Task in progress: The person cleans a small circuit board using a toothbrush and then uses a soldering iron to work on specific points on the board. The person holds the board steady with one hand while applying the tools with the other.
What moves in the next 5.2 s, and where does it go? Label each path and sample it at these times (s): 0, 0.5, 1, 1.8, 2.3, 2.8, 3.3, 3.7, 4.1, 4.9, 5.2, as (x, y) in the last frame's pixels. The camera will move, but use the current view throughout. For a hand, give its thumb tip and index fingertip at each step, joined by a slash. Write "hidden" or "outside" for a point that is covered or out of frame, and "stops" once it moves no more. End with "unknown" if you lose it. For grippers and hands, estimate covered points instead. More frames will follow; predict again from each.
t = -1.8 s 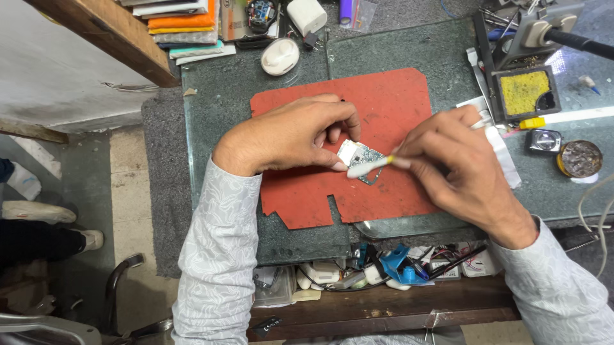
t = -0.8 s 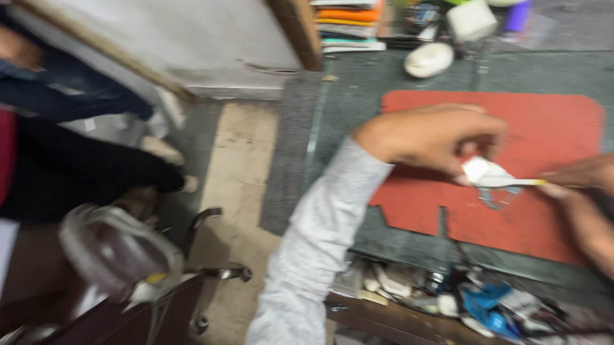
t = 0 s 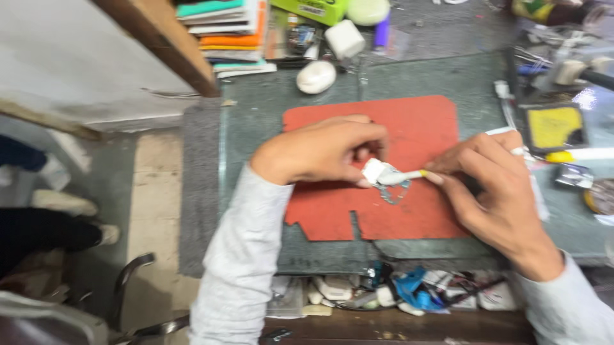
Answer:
white and yellow toothbrush: (414, 174) (428, 170) (425, 176) (424, 173) (430, 168) (443, 164) (430, 172) (429, 171) (417, 188) (429, 168) (427, 171)
small circuit board with silver shield: (386, 179) (397, 180) stops
left hand: (367, 184)/(374, 160) (375, 188)/(389, 161) (377, 184)/(390, 160) (377, 186)/(390, 161) (378, 187)/(391, 161) (378, 185)/(398, 162) (382, 177)/(401, 158) stops
right hand: (438, 186)/(430, 177) (444, 182)/(443, 175) (443, 183)/(444, 177) (444, 179)/(447, 174) (444, 180)/(448, 175) (461, 172)/(463, 167) (444, 184)/(444, 180) (446, 181)/(445, 175) (445, 183)/(445, 178) (448, 178)/(447, 173) (446, 177)/(450, 174)

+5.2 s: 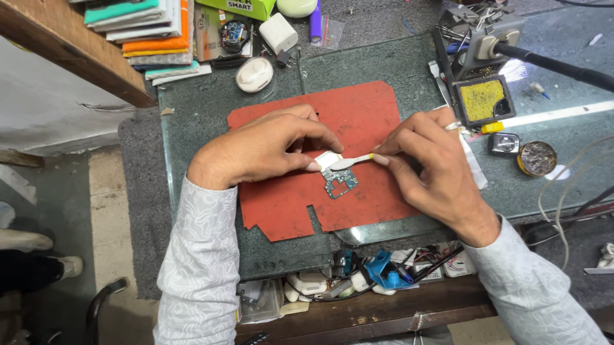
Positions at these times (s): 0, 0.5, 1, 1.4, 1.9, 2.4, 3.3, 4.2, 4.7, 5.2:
white and yellow toothbrush: (363, 158) (360, 164) (357, 167) (352, 173) (360, 161) (362, 157) (353, 177) (360, 162) (359, 164) (355, 173)

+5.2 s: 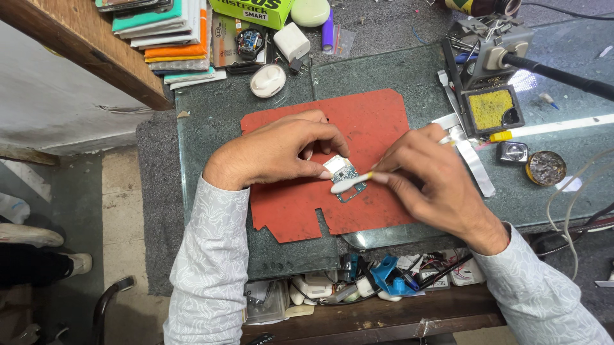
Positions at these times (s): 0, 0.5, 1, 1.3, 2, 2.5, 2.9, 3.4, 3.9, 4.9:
white and yellow toothbrush: (363, 177) (363, 178) (361, 182) (362, 180) (361, 179) (362, 173) (367, 166) (365, 168) (368, 167) (367, 160)
left hand: (331, 181)/(344, 155) (331, 181)/(343, 155) (332, 180)/(342, 155) (332, 181)/(341, 155) (331, 181)/(340, 155) (331, 180)/(339, 154) (331, 179)/(339, 154) (330, 181)/(338, 155) (329, 185)/(323, 156) (326, 182)/(327, 158)

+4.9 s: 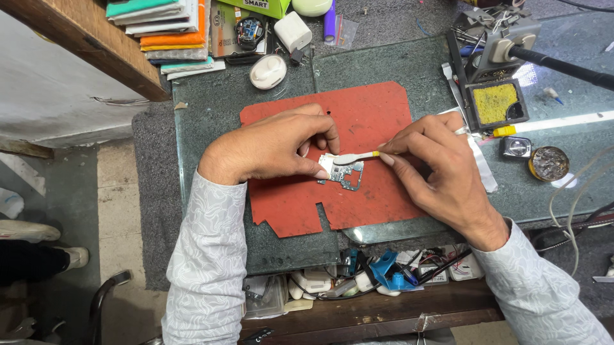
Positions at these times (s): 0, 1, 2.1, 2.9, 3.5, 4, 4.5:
white and yellow toothbrush: (367, 155) (361, 172) (362, 168) (360, 171) (360, 173) (368, 159) (369, 157)
left hand: (326, 177)/(327, 153) (324, 160)/(327, 150) (322, 186)/(328, 151) stops

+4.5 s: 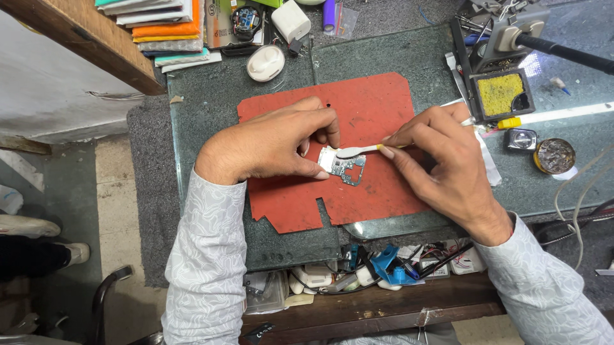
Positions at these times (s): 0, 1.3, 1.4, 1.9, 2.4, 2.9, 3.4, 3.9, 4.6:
white and yellow toothbrush: (371, 149) (372, 152) (362, 170) (362, 168) (365, 164) (367, 159) stops

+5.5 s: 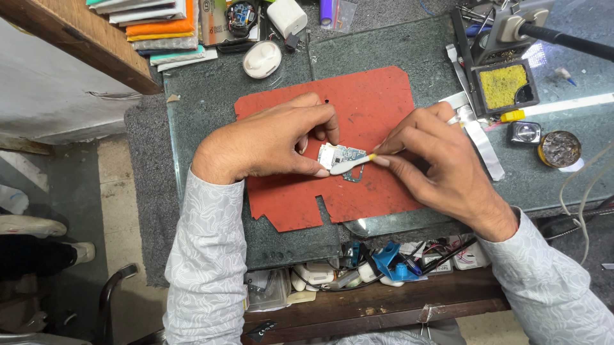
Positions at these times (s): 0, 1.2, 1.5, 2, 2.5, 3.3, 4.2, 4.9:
white and yellow toothbrush: (364, 160) (368, 151) (369, 148) (369, 148) (369, 148) (368, 150) (370, 148) (371, 146)

